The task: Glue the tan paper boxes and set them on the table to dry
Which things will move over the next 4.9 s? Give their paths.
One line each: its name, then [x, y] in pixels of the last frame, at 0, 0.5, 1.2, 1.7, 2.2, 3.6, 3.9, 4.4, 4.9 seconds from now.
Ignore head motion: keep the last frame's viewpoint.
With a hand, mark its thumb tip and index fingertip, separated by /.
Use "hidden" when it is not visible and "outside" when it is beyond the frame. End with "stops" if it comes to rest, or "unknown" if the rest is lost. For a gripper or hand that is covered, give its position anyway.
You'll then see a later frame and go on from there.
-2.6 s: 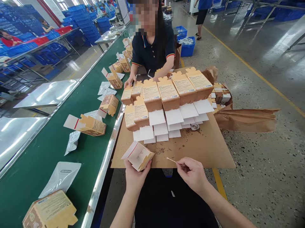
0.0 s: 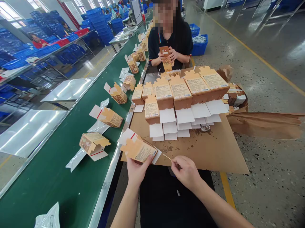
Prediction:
thin glue swab: [168, 157] [176, 161] [186, 157] [206, 143] [208, 127] [180, 159] [179, 158] [188, 153] [209, 130]
tan paper box: [139, 149] [142, 153] [85, 160] [114, 115] stops
tan paper box: [152, 109] [152, 109] [152, 109] [152, 109] [148, 110] [150, 150] [147, 149] [89, 157] [98, 143]
left hand: [150, 154]/[138, 147] [152, 156]/[138, 153] [117, 155]/[96, 159] [124, 136]/[120, 134] [142, 112]/[145, 114] [156, 156]/[140, 152] [151, 154]/[134, 151] [106, 162]/[75, 166] [150, 118]/[149, 122]
right hand: [174, 161]/[175, 170] [181, 164]/[182, 175] [189, 160]/[192, 165] [210, 147]/[210, 151] [209, 131]/[210, 135] [186, 162]/[186, 172] [185, 161]/[186, 172] [194, 157]/[193, 164] [213, 134]/[215, 140]

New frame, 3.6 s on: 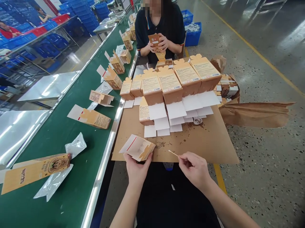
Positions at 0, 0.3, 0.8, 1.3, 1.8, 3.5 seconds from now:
thin glue swab: [173, 153] [172, 153] [181, 147] [201, 122] [203, 124] [178, 149]
tan paper box: [139, 148] [135, 148] [71, 161] [71, 147] stops
tan paper box: [145, 113] [145, 113] [145, 113] [145, 112] [134, 132] [86, 149]
left hand: [149, 152]/[133, 149] [144, 150]/[126, 149] [96, 162]/[61, 170] [141, 114]/[141, 118] [134, 136]/[135, 132] [110, 149]/[88, 151]
right hand: [179, 157]/[180, 166] [178, 155]/[179, 166] [186, 151]/[186, 158] [206, 127]/[207, 132] [206, 128]/[205, 132] [184, 152]/[183, 160]

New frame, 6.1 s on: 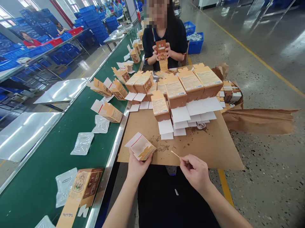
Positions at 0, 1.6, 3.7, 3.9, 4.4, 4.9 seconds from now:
thin glue swab: [175, 154] [205, 129] [180, 157] [177, 155] [192, 150] [204, 129]
tan paper box: [160, 105] [153, 117] [81, 172] [80, 170] [102, 120] [102, 120]
tan paper box: hidden [164, 115] [164, 115] [164, 115] [164, 115] [156, 123]
right hand: [181, 159]/[181, 169] [209, 133]/[210, 138] [185, 161]/[186, 168] [183, 159]/[183, 166] [199, 153]/[198, 159] [206, 132]/[208, 136]

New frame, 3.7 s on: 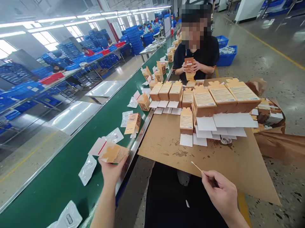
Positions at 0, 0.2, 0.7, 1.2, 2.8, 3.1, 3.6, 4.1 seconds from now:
thin glue swab: [197, 167] [194, 163] [212, 162] [228, 144] [191, 167] [189, 167] [204, 164] [200, 162]
tan paper box: [112, 153] [111, 151] [138, 114] stops
tan paper box: [186, 120] [186, 120] [186, 120] [178, 127] hidden [170, 147] [115, 153] [156, 112]
left hand: [127, 154]/[108, 152] [124, 156]/[106, 154] [163, 129]/[161, 129] [175, 129]/[173, 132] unknown
right hand: [202, 172]/[202, 180] [201, 169]/[200, 176] [220, 168]/[218, 174] [231, 148]/[232, 153] [197, 172]/[195, 183] [195, 171]/[194, 181] [209, 170]/[209, 176] [207, 166]/[207, 175]

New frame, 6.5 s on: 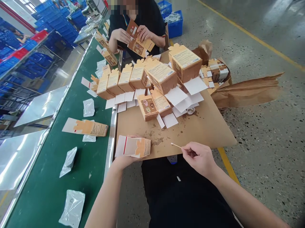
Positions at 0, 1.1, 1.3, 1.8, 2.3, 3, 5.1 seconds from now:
thin glue swab: [176, 146] [195, 138] [194, 134] [195, 112] [170, 141] [169, 145] [201, 145]
tan paper box: [135, 147] [49, 146] stops
tan paper box: [148, 106] [148, 106] [148, 106] [134, 131] [129, 135] [138, 142] [78, 119]
tan paper box: [162, 77] [162, 77] [162, 77] [162, 77] [162, 77] [162, 77] [167, 81]
right hand: [183, 148]/[184, 156] [201, 140]/[203, 148] [202, 136]/[201, 143] [198, 115]/[200, 118] [178, 141]/[177, 146] [176, 147]/[176, 155] [209, 150]/[208, 157]

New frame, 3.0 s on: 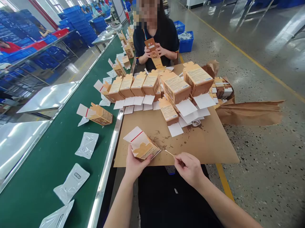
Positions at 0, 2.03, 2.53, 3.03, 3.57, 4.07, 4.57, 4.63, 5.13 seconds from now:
thin glue swab: [170, 153] [203, 158] [210, 141] [202, 123] [208, 125] [162, 158] [174, 153] [176, 154] [178, 157]
tan paper box: [143, 146] [99, 117] stops
tan paper box: [175, 88] [179, 93] [154, 117] [124, 145] [134, 140] [137, 139] [143, 147] [143, 148] [146, 150]
left hand: [153, 154]/[140, 143] [172, 85]/[161, 90] unknown
right hand: [177, 156]/[176, 165] [211, 164]/[210, 171] [215, 144]/[213, 151] [204, 126]/[205, 130] [211, 127]/[215, 132] [169, 160]/[168, 167] [179, 156]/[180, 164] [181, 156]/[181, 165] [185, 160]/[185, 168]

